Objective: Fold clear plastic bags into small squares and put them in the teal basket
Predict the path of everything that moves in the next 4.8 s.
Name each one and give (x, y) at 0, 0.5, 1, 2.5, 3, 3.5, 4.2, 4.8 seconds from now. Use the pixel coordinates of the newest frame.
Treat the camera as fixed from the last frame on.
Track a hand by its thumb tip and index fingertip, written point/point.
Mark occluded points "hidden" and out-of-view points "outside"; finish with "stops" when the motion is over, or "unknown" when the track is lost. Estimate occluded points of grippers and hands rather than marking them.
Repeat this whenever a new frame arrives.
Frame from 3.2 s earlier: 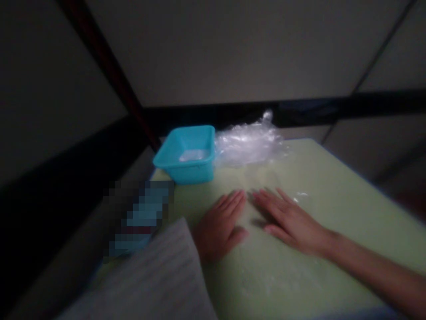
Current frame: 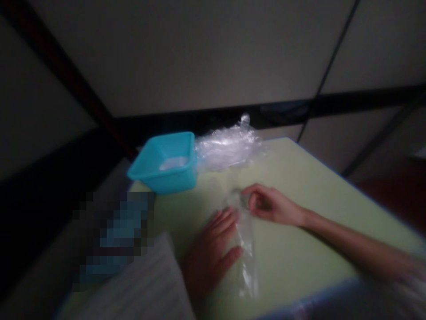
clear plastic glove-shaped bag: (238, 231) (229, 234) (235, 218) (237, 232) (233, 232) (235, 232) (237, 232) (243, 234)
left hand: (243, 249)/(246, 223) (229, 223)/(249, 219) (214, 198)/(222, 185) (222, 214)/(218, 188) (208, 202)/(212, 192) (215, 203)/(227, 195) (222, 225)/(229, 201) (217, 235)/(220, 203)
right hand: (251, 214)/(243, 197) (253, 199)/(250, 193) (272, 165)/(246, 184) (255, 206)/(245, 195) (237, 208)/(236, 196) (242, 200)/(236, 191) (244, 195)/(239, 184) (234, 216)/(224, 200)

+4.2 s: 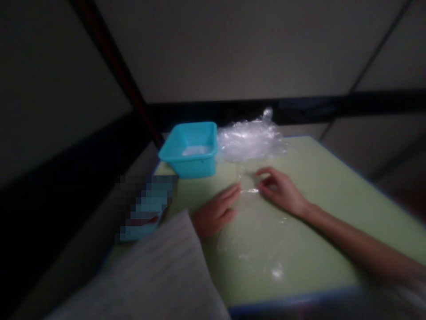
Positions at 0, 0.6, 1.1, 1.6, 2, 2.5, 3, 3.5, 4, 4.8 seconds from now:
clear plastic glove-shaped bag: (253, 220) (258, 223) (260, 223) (263, 224) (264, 224) (265, 223) (266, 224) (263, 223) (261, 228) (263, 228)
left hand: (239, 212)/(247, 191) (232, 221)/(236, 192) (240, 231)/(241, 197) (246, 245)/(245, 200) (243, 236)/(242, 198) unknown
right hand: (261, 187)/(257, 176) (251, 206)/(242, 189) (252, 207)/(243, 184) (258, 212)/(246, 184) (258, 221)/(244, 191) (259, 223)/(244, 191) (261, 224)/(245, 192) (260, 226)/(244, 192) (259, 228)/(242, 195) (295, 193)/(301, 192)

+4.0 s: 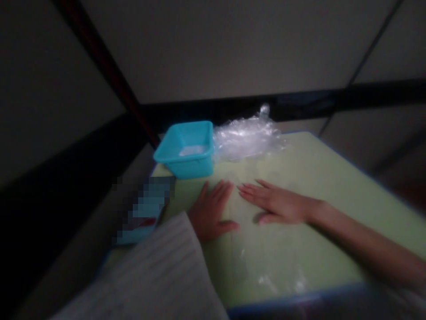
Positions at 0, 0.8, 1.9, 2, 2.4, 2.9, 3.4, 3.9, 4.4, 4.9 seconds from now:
right hand: (259, 227)/(241, 194) (295, 190)/(301, 189) (281, 197)/(283, 200) (280, 198)/(281, 201) (282, 200)/(281, 202) (274, 175)/(276, 180) (268, 175)/(264, 176) (255, 206)/(237, 189) (253, 215)/(236, 196) (257, 203)/(240, 184)

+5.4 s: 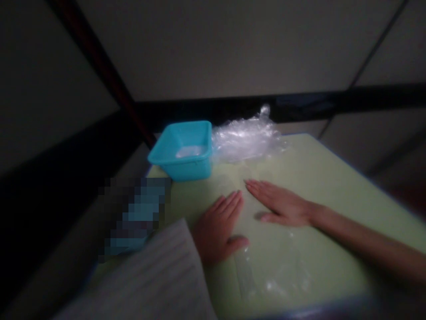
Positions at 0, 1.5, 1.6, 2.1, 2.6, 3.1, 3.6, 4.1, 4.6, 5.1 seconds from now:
clear plastic glove-shaped bag: (265, 235) (263, 233) (264, 232) (264, 230) (262, 228) (258, 226) (264, 209) (261, 200) (253, 189) (254, 194)
left hand: (247, 244)/(246, 203) (239, 200)/(247, 207) (235, 197)/(246, 203) (223, 189)/(244, 195) (226, 195)/(249, 199) (234, 215)/(254, 220) (243, 216)/(252, 220) (241, 210)/(246, 220) (244, 199)/(251, 204) (237, 197)/(244, 202)
right hand: (262, 223)/(247, 188) (274, 186)/(268, 185) (279, 181)/(269, 183) (291, 269)/(291, 262) (294, 298)/(297, 293) (296, 259)/(299, 269) (308, 235)/(286, 217) (281, 222)/(279, 221) (273, 190)/(267, 203) (270, 191)/(272, 201)

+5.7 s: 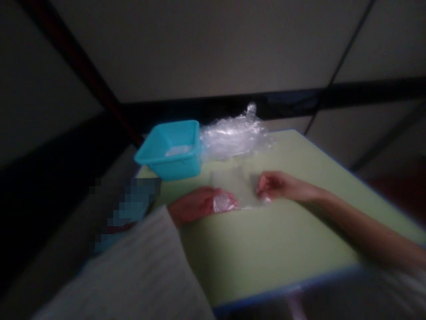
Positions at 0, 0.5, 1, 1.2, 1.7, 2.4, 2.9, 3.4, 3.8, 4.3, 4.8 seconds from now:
clear plastic glove-shaped bag: (240, 188) (239, 189) (240, 189) (239, 190) (239, 190) (238, 193) (238, 195) stops
right hand: (263, 200)/(263, 191) (262, 198)/(262, 184) (261, 194)/(263, 180) (262, 194)/(263, 180) (261, 196)/(262, 183) (260, 195)/(262, 184) (260, 192)/(260, 185) (257, 208)/(245, 180) (261, 212)/(248, 181) (265, 208)/(250, 180) (266, 216)/(274, 217)

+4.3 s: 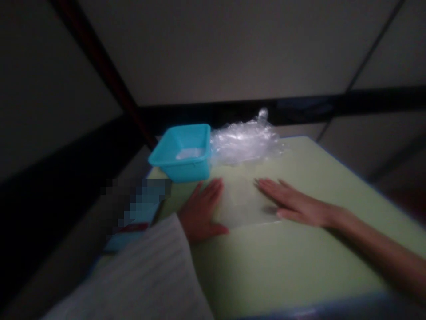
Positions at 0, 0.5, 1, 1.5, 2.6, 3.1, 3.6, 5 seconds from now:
clear plastic glove-shaped bag: (246, 204) (248, 203) (247, 203) (247, 200) (255, 215) (249, 214) (244, 215) (250, 219)
left hand: (229, 233)/(225, 187) (235, 238)/(241, 216) (235, 237)/(238, 218) (233, 229)/(239, 217) (223, 202)/(223, 216) (233, 217)/(229, 193) (213, 189)/(203, 178) (222, 204)/(227, 199)
right hand: (276, 218)/(261, 186) (276, 225)/(285, 227) (278, 221)/(282, 224) (280, 208)/(278, 211) (286, 191)/(291, 201) (269, 188)/(274, 194) (290, 239)/(300, 238) (267, 237)/(249, 196)

